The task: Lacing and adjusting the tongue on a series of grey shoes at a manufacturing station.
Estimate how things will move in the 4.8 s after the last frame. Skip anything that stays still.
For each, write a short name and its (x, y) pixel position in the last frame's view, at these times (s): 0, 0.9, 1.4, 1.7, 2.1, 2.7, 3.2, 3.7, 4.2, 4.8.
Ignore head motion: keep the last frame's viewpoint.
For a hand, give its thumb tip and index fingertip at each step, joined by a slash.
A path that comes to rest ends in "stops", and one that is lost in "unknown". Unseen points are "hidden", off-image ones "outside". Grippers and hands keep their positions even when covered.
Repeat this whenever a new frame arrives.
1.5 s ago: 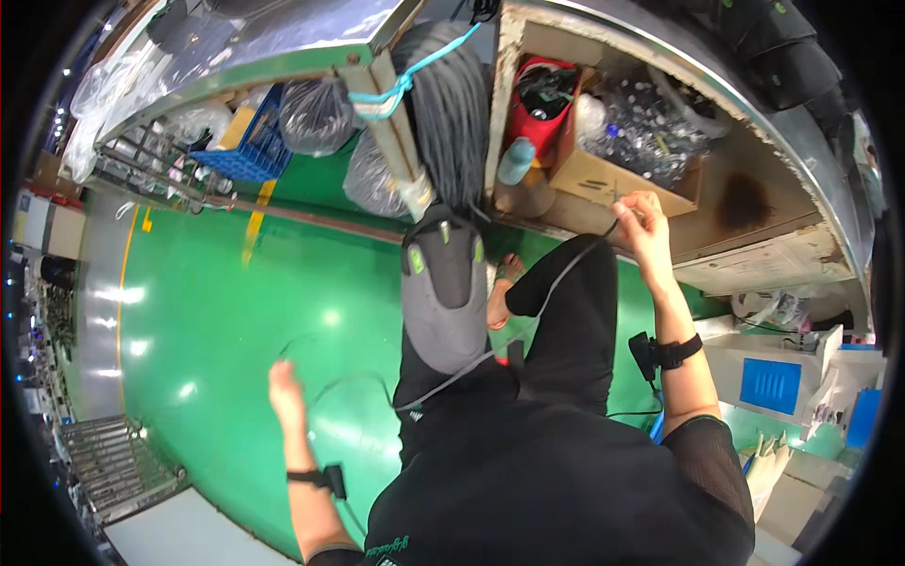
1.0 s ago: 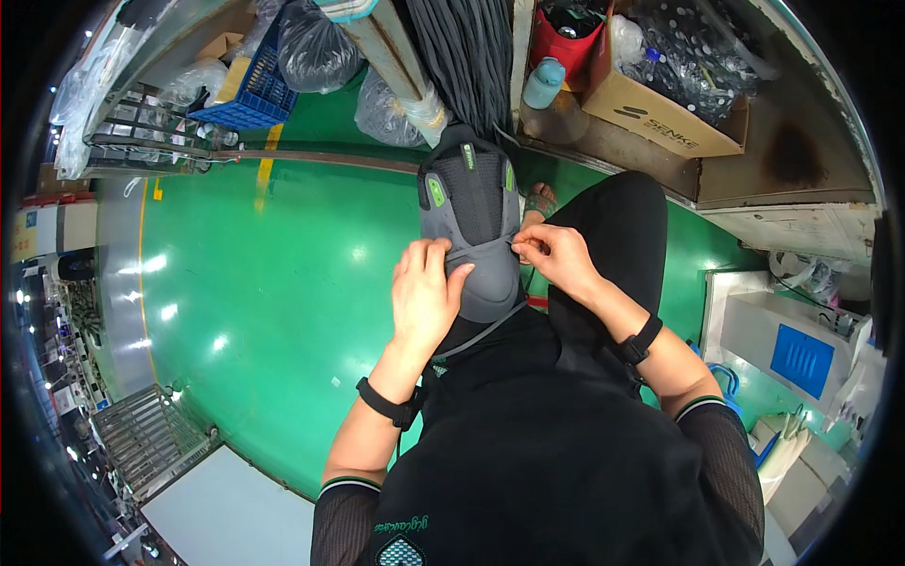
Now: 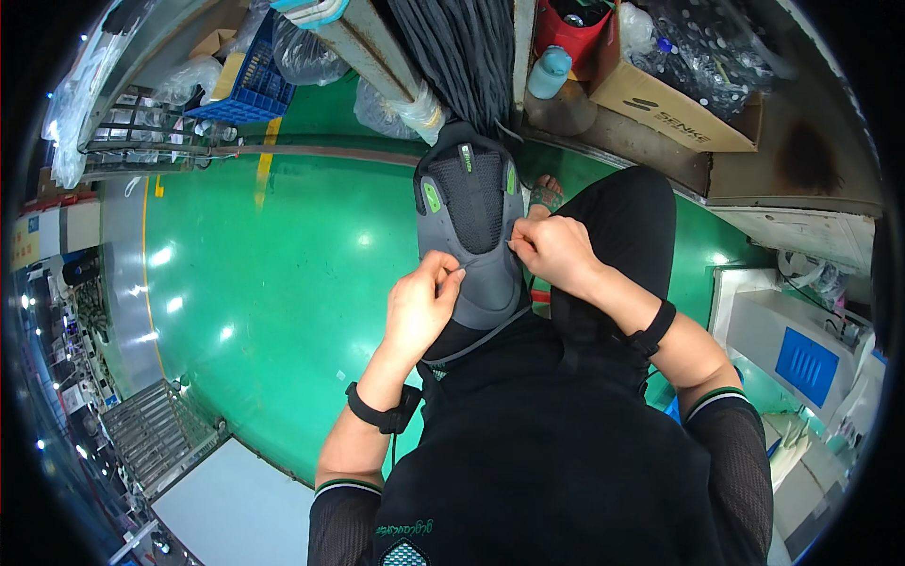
grey shoe upper with green accents: (472, 226) (474, 238) (466, 230) (469, 229) (473, 227) (471, 227) (467, 231) (456, 246) stops
grey shoelace: (488, 337) (480, 340) (477, 344) (478, 344) (478, 344) (476, 343) (472, 344) (469, 347) (470, 344) (478, 342)
left hand: (462, 272)/(450, 273) (457, 263)/(462, 242) (444, 253)/(436, 236) (451, 252)/(444, 233) (456, 247)/(448, 229) (446, 225)/(439, 220) (447, 236)/(441, 228) (440, 226)/(438, 228) (442, 235)/(431, 230) (421, 241)/(416, 243)
right hand: (516, 246)/(523, 246) (512, 239)/(508, 230) (504, 239)/(505, 228) (504, 238)/(504, 228) (514, 231)/(513, 217) (501, 216)/(502, 216) (499, 221)/(499, 223) (462, 255)/(464, 247) (464, 229)/(457, 222) (459, 229)/(450, 226)

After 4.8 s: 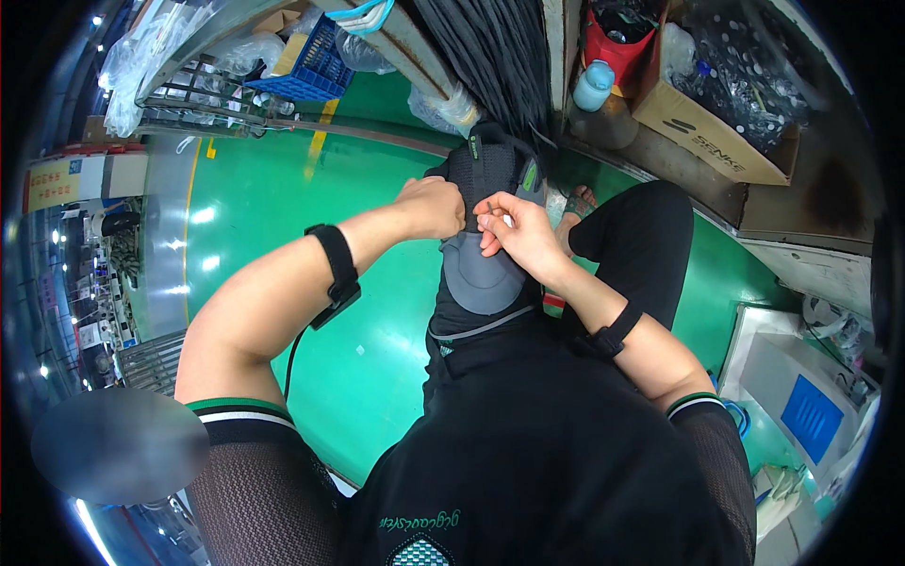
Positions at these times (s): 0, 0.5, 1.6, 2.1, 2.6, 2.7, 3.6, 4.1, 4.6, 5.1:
grey shoe upper with green accents: (478, 231) (482, 234) (459, 231) (479, 224) (470, 223) (470, 223) (493, 222) stops
grey shoelace: (486, 327) (481, 327) (479, 276) (468, 258) (448, 226) (484, 229) (476, 222) (481, 231) (473, 233) (493, 237)
left hand: (449, 226)/(445, 227) (475, 203)/(479, 185) (493, 327)/(502, 292) (508, 334)/(509, 284) (291, 212)/(294, 193) (226, 257)/(225, 247) (252, 230)/(260, 218) (248, 256)/(249, 246) (295, 256)/(296, 257) (371, 204)/(374, 210)

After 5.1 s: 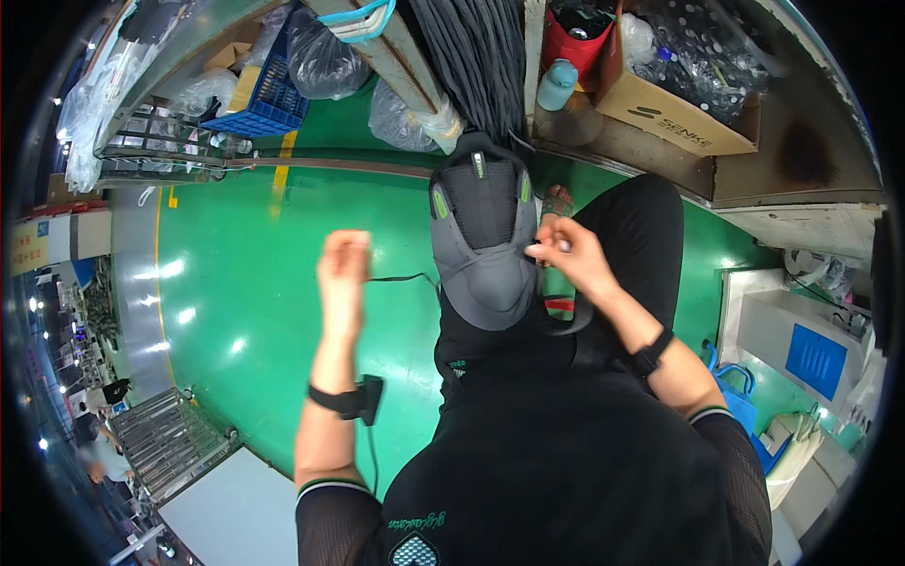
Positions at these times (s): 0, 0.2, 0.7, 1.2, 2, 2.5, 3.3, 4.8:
grey shoelace: (488, 253) (478, 258) (477, 253) (491, 248) (486, 252) (447, 256) (493, 244) (486, 241)
left hand: (358, 238)/(360, 243) (182, 306)/(189, 311) (364, 267)/(362, 266) (461, 243)/(450, 246) (462, 248)/(449, 239) (458, 193)/(456, 202) (204, 309)/(209, 302) (445, 235)/(441, 220)
right hand: (539, 250)/(552, 237) (508, 253)/(527, 240) (530, 223)/(524, 222) (525, 235)/(528, 234) (526, 237)/(526, 225) (465, 304)/(476, 301) (767, 198)/(761, 189) (530, 218)/(521, 206)

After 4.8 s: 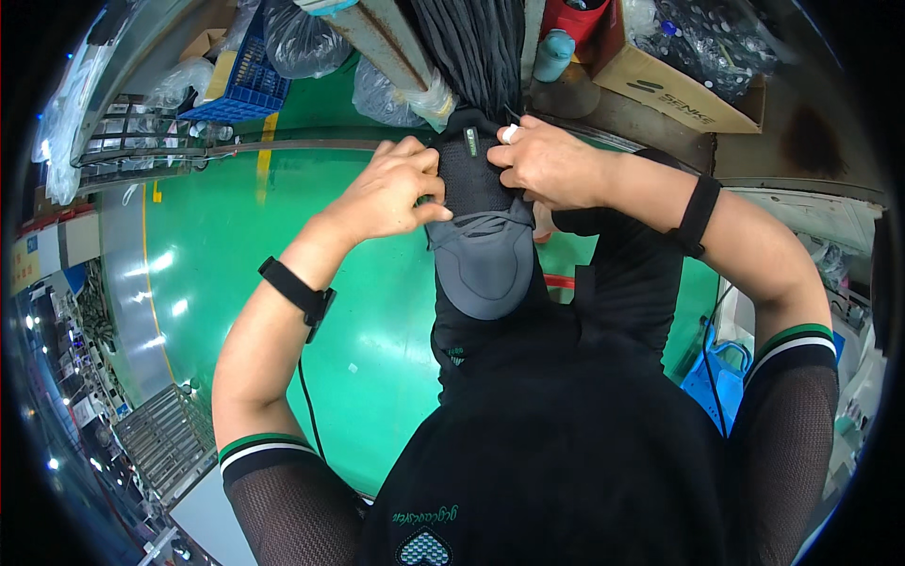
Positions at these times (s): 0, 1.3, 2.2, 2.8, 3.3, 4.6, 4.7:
grey shoelace: (484, 222) (506, 221) (487, 220) stops
left hand: (439, 217)/(434, 201) (475, 190)/(477, 184) (465, 190)/(462, 182) (468, 197)/(460, 195) (376, 175)/(381, 179) (377, 233)/(382, 217) (355, 225)/(361, 213)
right hand: (531, 197)/(521, 184) (536, 221)/(526, 214) (505, 191)/(498, 187) (488, 187)/(490, 182) (647, 112)/(642, 126) (526, 215)/(533, 212) (523, 214)/(531, 213)

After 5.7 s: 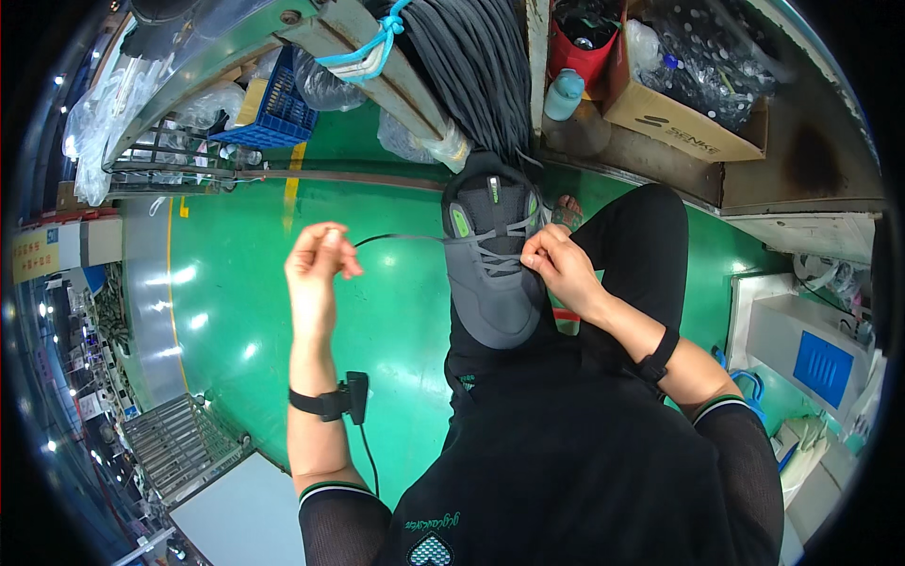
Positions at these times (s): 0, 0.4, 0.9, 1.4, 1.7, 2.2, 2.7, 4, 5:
grey shoe upper with green accents: (493, 255) (488, 256) (497, 257) (497, 256) (497, 252) (497, 254) (497, 256) (469, 276) (494, 251)
grey shoelace: (495, 248) (487, 248) (495, 245) (498, 246) (499, 245) (498, 250) (498, 251) (476, 227) (494, 241)
left hand: (335, 231)/(345, 230) (247, 255)/(245, 251) (471, 270)/(469, 270) (440, 241)/(442, 229) (448, 236)/(451, 228) (458, 238)/(454, 234) (455, 241)/(458, 219) (459, 182)/(464, 176) (445, 221)/(442, 220)
right hand: (523, 259)/(529, 258) (516, 233)/(535, 217) (670, 202)/(654, 194) (625, 186)/(621, 170) (541, 221)/(543, 223) (554, 221)/(539, 199) (542, 224)/(534, 208) (467, 227)/(463, 246) (539, 206)/(546, 205)

